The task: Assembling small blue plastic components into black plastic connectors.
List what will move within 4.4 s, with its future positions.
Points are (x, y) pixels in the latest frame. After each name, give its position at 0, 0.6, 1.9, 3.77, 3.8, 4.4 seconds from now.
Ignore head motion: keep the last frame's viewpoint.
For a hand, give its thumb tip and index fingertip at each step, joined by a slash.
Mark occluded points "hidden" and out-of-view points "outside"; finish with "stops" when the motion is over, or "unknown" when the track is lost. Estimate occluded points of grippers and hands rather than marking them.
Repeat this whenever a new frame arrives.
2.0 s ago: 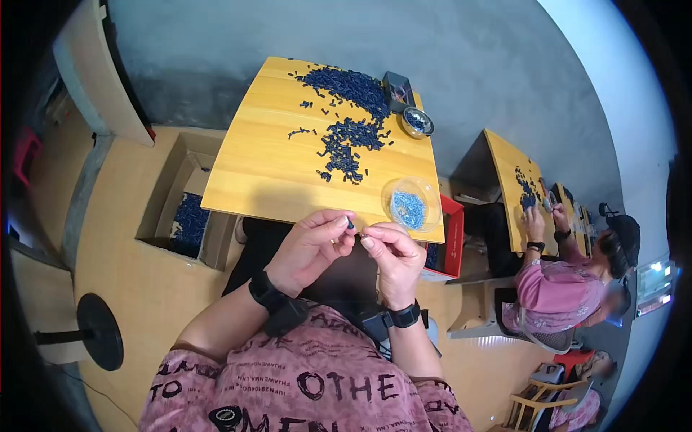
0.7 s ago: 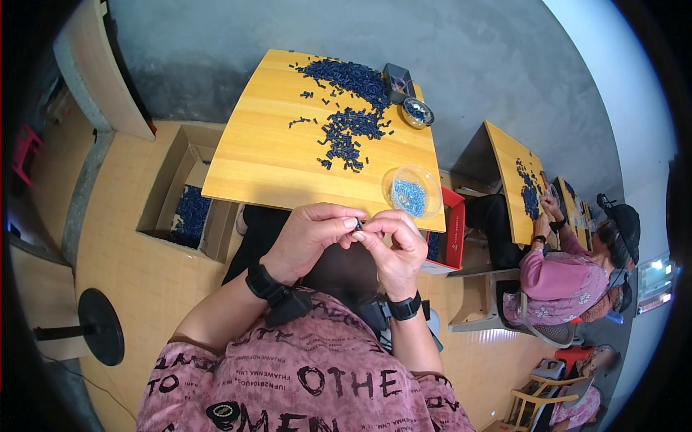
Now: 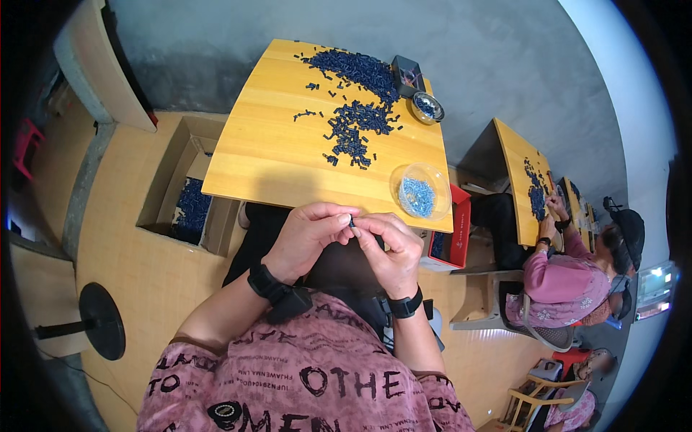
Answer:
small dark plastic connector shell: (351, 222) (321, 202) (330, 192) (359, 233) (359, 233) (359, 225)
small dark plastic connector piece: hidden hidden (342, 208) (362, 240) (362, 240) (362, 231)
left hand: (345, 218)/(356, 213) (317, 199)/(325, 195) (320, 192)/(324, 181) (353, 235)/(355, 228) (353, 235)/(354, 229) (350, 225)/(356, 214)
right hand: (360, 231)/(361, 220) (328, 209)/(329, 201) (347, 216)/(353, 207) (363, 246)/(375, 249) (363, 245)/(375, 249) (361, 235)/(375, 232)

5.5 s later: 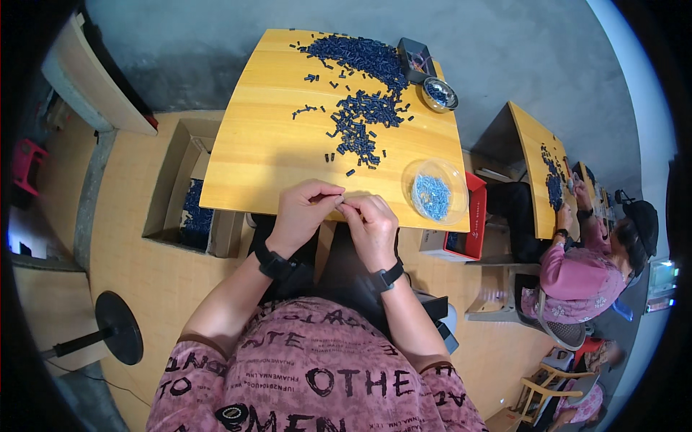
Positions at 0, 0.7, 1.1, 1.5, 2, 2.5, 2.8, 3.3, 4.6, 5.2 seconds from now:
small dark plastic connector shell: (350, 173) (350, 173) (350, 173) (350, 173) (350, 173) (350, 173) (351, 174) (351, 176) (348, 171) (390, 190)
left hand: (337, 198)/(341, 189) (338, 196)/(341, 189) (339, 199)/(344, 194) (333, 195)/(336, 187) (183, 180)/(178, 170) (308, 189)/(314, 177) (347, 183)/(348, 171) (342, 180)/(343, 176) (338, 176)/(340, 172) (378, 191)/(387, 183)
right hand: (344, 207)/(349, 205) (344, 196)/(347, 196) (346, 200)/(351, 200) (345, 193)/(348, 193) (362, 177)/(361, 173) (364, 190)/(363, 180) (397, 225)/(397, 221) (432, 198)/(432, 196) (431, 197)/(429, 194) (437, 205)/(440, 202)

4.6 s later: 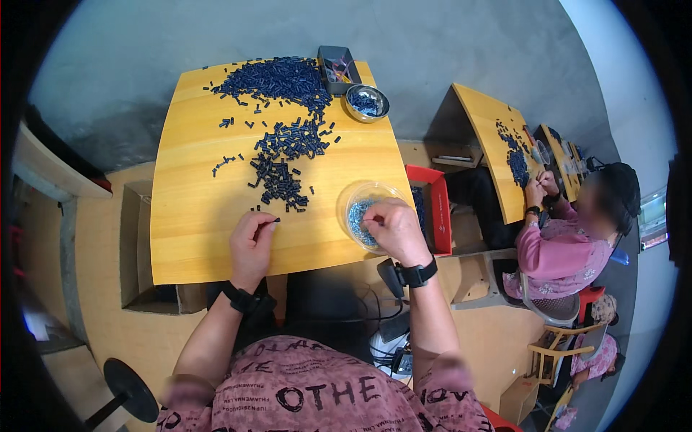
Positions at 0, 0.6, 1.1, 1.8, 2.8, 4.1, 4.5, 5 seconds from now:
small dark plastic connector shell: (277, 220) (312, 247) (302, 250) (299, 260) (302, 262) (243, 239) (243, 239) (249, 241)
tiny light blue insert: hidden (365, 246) (333, 253) (331, 261) (307, 263) hidden hidden hidden
left hand: (271, 225)/(272, 221) (301, 249)/(311, 235) (297, 254)/(311, 245) (287, 259)/(294, 249) (291, 261)/(296, 252) (234, 239)/(238, 230) (233, 238)/(237, 232) (238, 239)/(243, 233)
right hand: (374, 222)/(371, 220) (370, 247)/(373, 242) (339, 255)/(342, 250) (334, 261)/(332, 256) (311, 264)/(314, 256) (267, 215)/(261, 207) (263, 211)/(259, 205) (273, 229)/(274, 226)

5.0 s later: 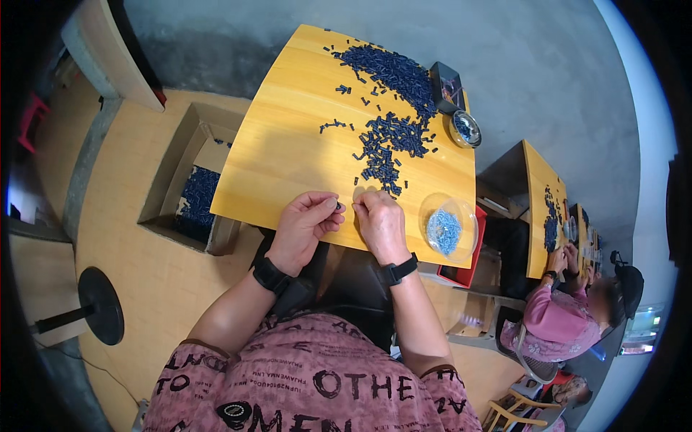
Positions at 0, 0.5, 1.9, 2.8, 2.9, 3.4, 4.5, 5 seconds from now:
small dark plastic connector shell: (338, 206) (347, 215) (390, 265) (389, 281) (390, 280) (390, 282) (390, 280) (384, 261)
small dark plastic connector piece: hidden hidden (399, 286) (401, 316) (403, 318) (403, 314) (401, 303) (395, 282)
left hand: (329, 200)/(334, 197) (340, 209)/(344, 205) (380, 262)/(388, 254) (381, 276)/(386, 271) (381, 276)/(388, 272) (382, 278)/(388, 274) (382, 274)/(388, 269) (376, 261)/(381, 251)
right hand: (360, 204)/(363, 202) (384, 224)/(385, 220) (395, 281)/(398, 274) (392, 296)/(409, 306) (395, 297)/(413, 307) (393, 297)/(405, 308) (396, 288)/(404, 289) (389, 272)/(396, 272)

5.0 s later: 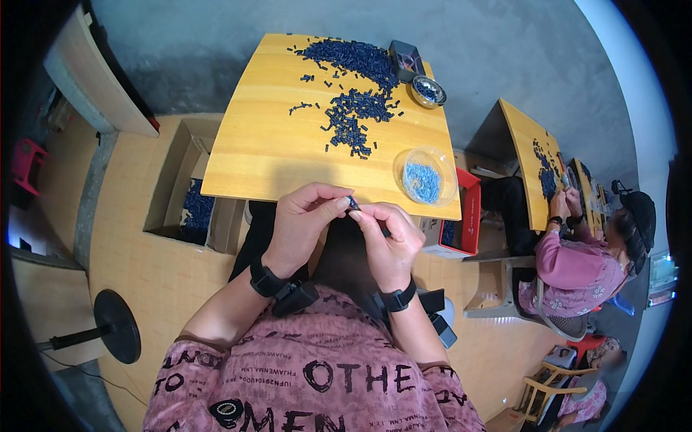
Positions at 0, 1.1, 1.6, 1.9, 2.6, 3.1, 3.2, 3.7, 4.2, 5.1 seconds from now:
small dark plastic connector shell: hidden hidden hidden hidden hidden hidden hidden (322, 167) (333, 174) (365, 201)
tiny light blue insert: hidden hidden hidden hidden hidden hidden hidden hidden (424, 179) (378, 202)
left hand: (343, 203)/(347, 193) (329, 182)/(331, 175) (328, 187)/(331, 182) (309, 176)/(309, 170) (240, 162)/(242, 149) (331, 167)/(335, 161) (330, 168)/(333, 164) (316, 170)/(318, 167) (327, 175)/(331, 170) (355, 199)/(362, 194)
right hand: (359, 212)/(366, 211) (334, 184)/(338, 183) (337, 186)/(341, 187) (339, 180)/(341, 176) (344, 160)/(344, 156) (439, 183)/(439, 178) (439, 188)/(439, 184) (412, 189)/(412, 189) (427, 178)/(428, 175) (384, 209)/(388, 196)

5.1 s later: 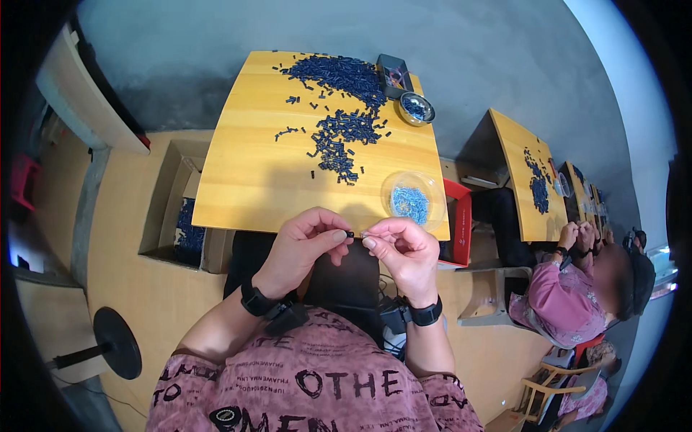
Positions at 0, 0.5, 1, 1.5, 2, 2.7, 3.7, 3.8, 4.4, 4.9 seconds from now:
small dark plastic connector shell: (350, 234) (338, 232) (323, 225) (327, 225) (326, 222) (319, 224) (290, 199) (294, 200) (329, 216) (342, 230)
tiny light blue insert: (363, 235) (342, 231) hidden hidden hidden hidden hidden hidden hidden hidden
small dark plastic connector piece: (313, 174) (313, 174) (313, 174) (313, 174) (313, 174) (313, 174) hidden hidden (339, 227) (345, 233)
left hand: (340, 233)/(347, 228) (330, 229)/(333, 228) (317, 221)/(322, 222) (320, 221)/(324, 220) (318, 218)/(322, 218) (313, 221)/(317, 222) (284, 196)/(290, 196) (288, 196)/(294, 197) (323, 212)/(331, 211) (335, 224)/(343, 225)
right hand: (369, 242)/(373, 230) (347, 235)/(353, 224) (334, 227)/(333, 216) (338, 227)/(333, 223) (333, 225)/(332, 222) (325, 225)/(322, 224) (325, 191)/(328, 189) (327, 196)/(330, 194) (346, 232)/(348, 223) (352, 240)/(356, 233)

